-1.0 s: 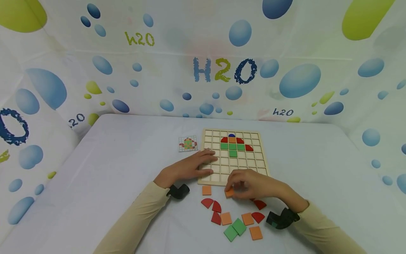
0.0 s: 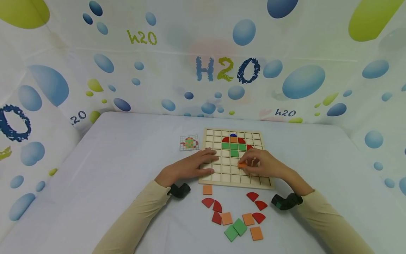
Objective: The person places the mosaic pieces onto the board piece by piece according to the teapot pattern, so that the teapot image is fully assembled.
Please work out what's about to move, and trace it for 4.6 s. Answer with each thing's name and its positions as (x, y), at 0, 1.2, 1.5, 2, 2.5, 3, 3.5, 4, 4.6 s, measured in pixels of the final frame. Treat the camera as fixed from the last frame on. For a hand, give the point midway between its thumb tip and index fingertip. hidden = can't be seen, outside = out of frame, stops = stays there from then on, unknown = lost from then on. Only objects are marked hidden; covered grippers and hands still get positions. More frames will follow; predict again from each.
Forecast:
orange square tile: (242, 165) (243, 155) stops
orange square tile: (249, 219) (249, 219) (249, 219) (249, 219) (249, 219) (249, 219) (250, 217) (249, 214) (243, 199)
right hand: (236, 167) (238, 158) (237, 162) (236, 173) (238, 190) (242, 210) (246, 219) (244, 217) (239, 200)

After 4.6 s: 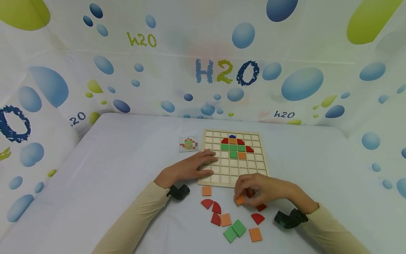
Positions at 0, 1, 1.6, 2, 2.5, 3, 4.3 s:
orange square tile: (240, 200) (231, 170) (227, 157) stops
right hand: (235, 202) (226, 171) (222, 158) (221, 157) (220, 160) (225, 165) (241, 196)

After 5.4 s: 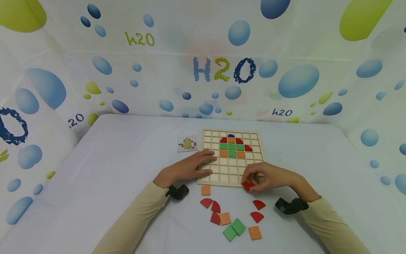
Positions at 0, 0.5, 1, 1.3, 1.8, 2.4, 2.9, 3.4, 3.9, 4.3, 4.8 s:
red quarter-circle tile: (247, 186) (250, 178) (254, 165) (257, 159) (257, 156) stops
right hand: (242, 187) (243, 179) (248, 166) (251, 161) (253, 158) (253, 157) (250, 163) (249, 177) (251, 192) (251, 203) (253, 207)

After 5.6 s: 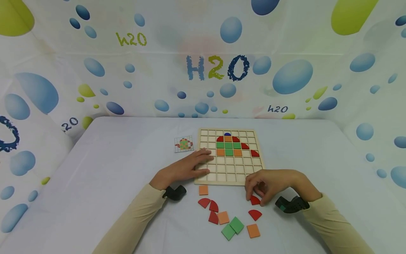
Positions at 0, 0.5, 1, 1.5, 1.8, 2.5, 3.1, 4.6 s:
red quarter-circle tile: (255, 200) (255, 200) (256, 199) (254, 190) (257, 182) (258, 165) (257, 161) hidden
right hand: (249, 204) (249, 203) (249, 202) (248, 193) (250, 186) (251, 167) (251, 163) (246, 167)

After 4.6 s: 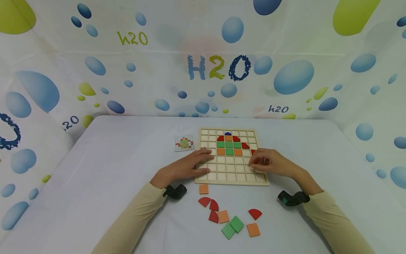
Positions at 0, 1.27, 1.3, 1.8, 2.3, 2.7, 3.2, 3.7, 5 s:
green square tile: (237, 224) (237, 224) (237, 224) (236, 221) (233, 217) (234, 213) (235, 190) (238, 171) (240, 160)
right hand: (246, 167) (232, 217) (232, 219) (231, 222) (229, 217) (230, 214) (230, 192) (233, 173) (236, 164)

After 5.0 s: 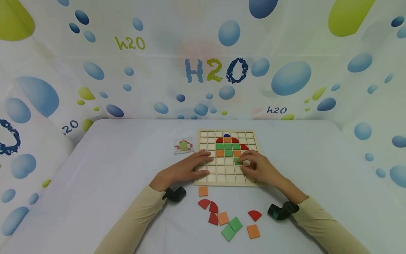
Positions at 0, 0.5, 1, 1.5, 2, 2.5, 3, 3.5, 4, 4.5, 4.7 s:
orange square tile: (223, 218) (223, 218) (223, 218) (223, 218) (222, 219) (222, 217) (225, 213) (227, 203) (230, 184) (231, 168) (230, 164)
right hand: (235, 166) (236, 171) (232, 191) (224, 208) (217, 219) (216, 221) (218, 216) (219, 205) (223, 186) (225, 170) (225, 167)

